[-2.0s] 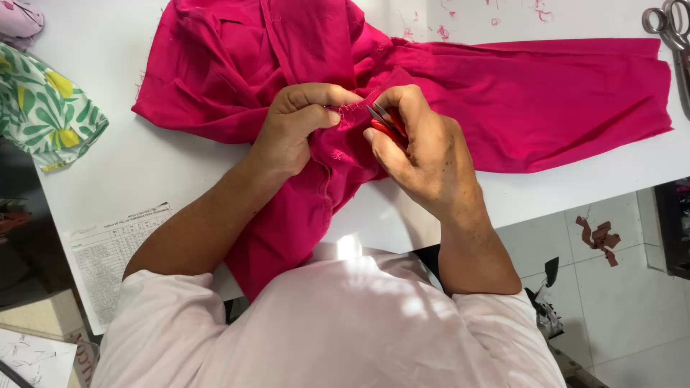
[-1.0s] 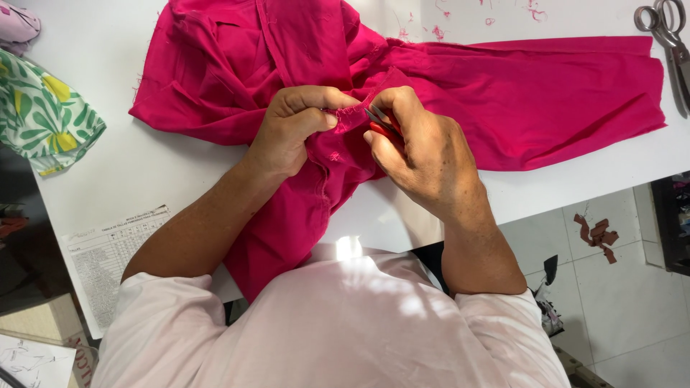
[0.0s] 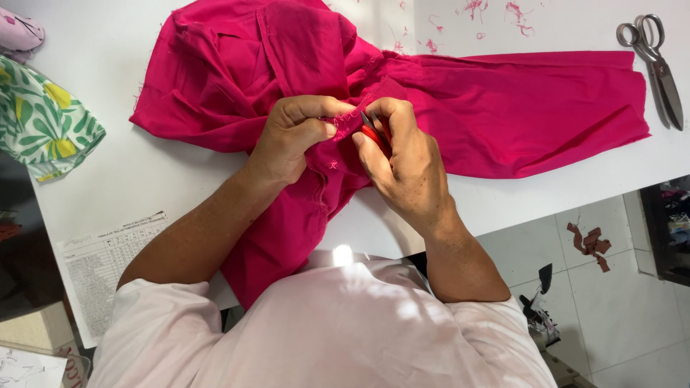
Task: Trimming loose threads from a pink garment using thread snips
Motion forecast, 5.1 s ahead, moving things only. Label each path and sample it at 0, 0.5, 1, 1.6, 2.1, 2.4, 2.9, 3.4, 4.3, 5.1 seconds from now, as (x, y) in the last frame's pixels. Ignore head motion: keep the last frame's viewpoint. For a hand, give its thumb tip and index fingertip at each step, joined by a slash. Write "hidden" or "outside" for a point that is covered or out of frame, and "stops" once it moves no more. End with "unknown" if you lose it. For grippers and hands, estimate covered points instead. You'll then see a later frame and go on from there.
left hand: (340, 133)/(352, 107) (350, 126)/(353, 112) (349, 123)/(352, 115) (351, 125)/(357, 122) (352, 125)/(358, 125) (353, 127)/(359, 128) (354, 126)/(360, 126) (347, 121)/(354, 113) stops
right hand: (361, 138)/(368, 114) (357, 139)/(365, 113) (359, 144)/(365, 112) (362, 146)/(365, 117) (363, 148)/(368, 116) (367, 148)/(371, 113) (360, 141)/(363, 94) (370, 146)/(378, 112) (372, 145)/(374, 121) (370, 143)/(372, 121)

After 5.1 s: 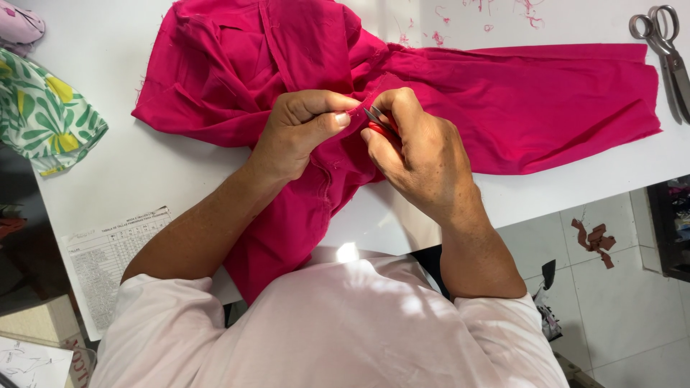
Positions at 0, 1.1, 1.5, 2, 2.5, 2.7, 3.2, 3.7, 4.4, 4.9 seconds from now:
red thread snips: (382, 126) (379, 127) (378, 124) (397, 115) (381, 123) stops
left hand: (350, 120)/(359, 104) (354, 121)/(367, 110) (354, 124)/(369, 116) (338, 113)/(354, 112) (339, 105)/(360, 99) (340, 108)/(358, 96) (341, 108)/(358, 96) (342, 109)/(354, 96) (357, 116)/(364, 104) (356, 110)/(362, 100)
right hand: (372, 138)/(375, 115) (364, 134)/(373, 103) (369, 134)/(371, 90) (382, 126)/(375, 101) (369, 129)/(374, 117) (369, 129)/(372, 115) (370, 131)/(370, 114) (369, 131)/(371, 112) (369, 134)/(373, 100) (371, 137)/(373, 103)

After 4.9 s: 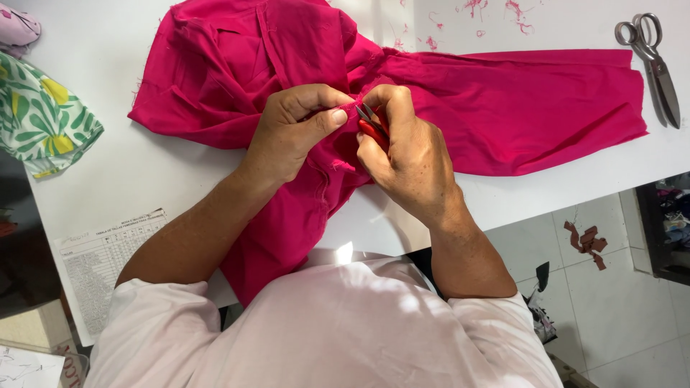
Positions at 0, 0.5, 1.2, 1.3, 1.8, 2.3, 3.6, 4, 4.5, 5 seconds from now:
right hand: (367, 140)/(369, 107) (365, 136)/(369, 102) (368, 145)/(369, 92) (366, 145)/(367, 92) (366, 143)/(367, 89) (365, 146)/(366, 87) (358, 137)/(360, 80) (367, 141)/(375, 79) (362, 147)/(365, 85) (363, 147)/(366, 86)

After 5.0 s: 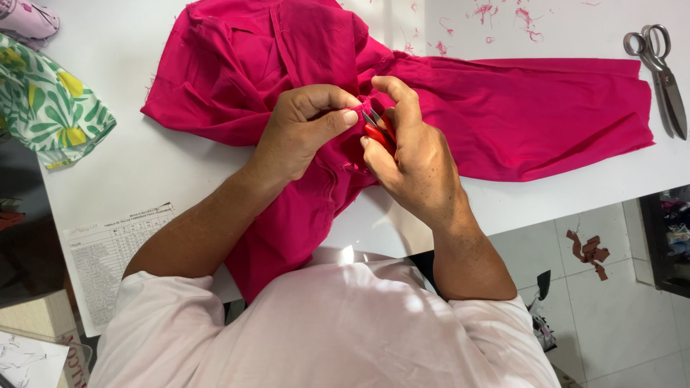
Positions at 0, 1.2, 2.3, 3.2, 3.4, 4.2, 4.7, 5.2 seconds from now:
pink garment: (347, 141) (354, 152) (351, 151) (351, 145) (352, 140) (358, 133) stops
red thread snips: (378, 130) (401, 109) (407, 91) (417, 74) (419, 70) (418, 94) (401, 103) (426, 101)
left hand: (361, 115)/(365, 112) (364, 132)/(369, 114) (368, 120)/(328, 132) (368, 112)/(344, 131) (369, 108)/(351, 127) (368, 106)/(382, 85) (374, 98)/(386, 85) (361, 104)/(372, 85)
right hand: (371, 146)/(376, 86) (382, 116)/(381, 119) (379, 98)/(361, 85) outside/(493, 24) (391, 88)/(378, 85) (398, 81)/(390, 83) (399, 86)/(394, 91) (418, 89)/(409, 92)

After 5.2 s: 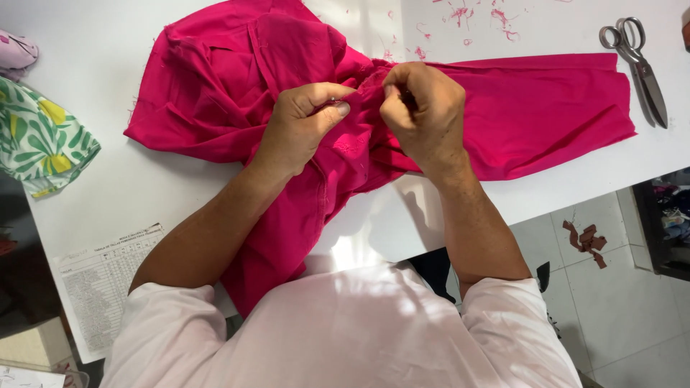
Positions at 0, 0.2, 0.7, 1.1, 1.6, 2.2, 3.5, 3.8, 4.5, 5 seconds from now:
pink garment: (349, 136) (349, 136) (351, 133) (350, 133) (347, 135) (344, 148) (352, 96) stops
red thread snips: (409, 100) (394, 117) (429, 69) (466, 55) (476, 17) (377, 131) (378, 145) (381, 143) stops
left hand: (347, 108)/(357, 90) (348, 108)/(359, 89) (344, 110)/(352, 91) (337, 110)/(348, 93) (333, 113)/(346, 97) (341, 127)/(352, 107) (355, 130)/(374, 115) (356, 132)/(374, 119) (356, 131)/(373, 118) (356, 143)/(374, 124)
right hand: (400, 90)/(392, 93) (375, 90)/(373, 86) (422, 61)/(409, 64) (461, 23)/(452, 30) (477, 5)/(485, 29) (368, 139)/(379, 98) (371, 137)/(386, 111) (371, 134)/(385, 110) (374, 136)/(388, 109) (376, 155)/(389, 98)

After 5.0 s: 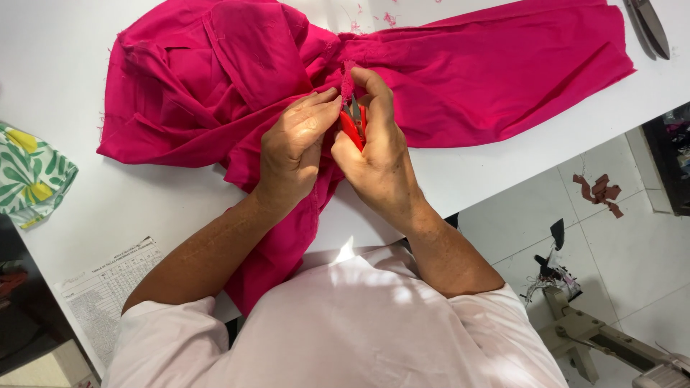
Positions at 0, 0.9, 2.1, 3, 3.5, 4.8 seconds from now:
pink garment: (313, 79) (329, 120) (308, 133) (314, 132) (309, 145) (312, 136)
red thread snips: (353, 124) (375, 94) hidden hidden (363, 86) (375, 62)
left hand: (322, 130)/(340, 105) (315, 108)/(320, 91) (301, 104)/(309, 77) (299, 111)/(311, 98) (310, 119)/(311, 104) (300, 113)/(315, 101)
right hand: (348, 139)/(351, 74) (347, 79)/(340, 64) (307, 88)/(306, 78) (363, 29)/(349, 26) (331, 99)/(339, 98) (359, 52)/(348, 61)

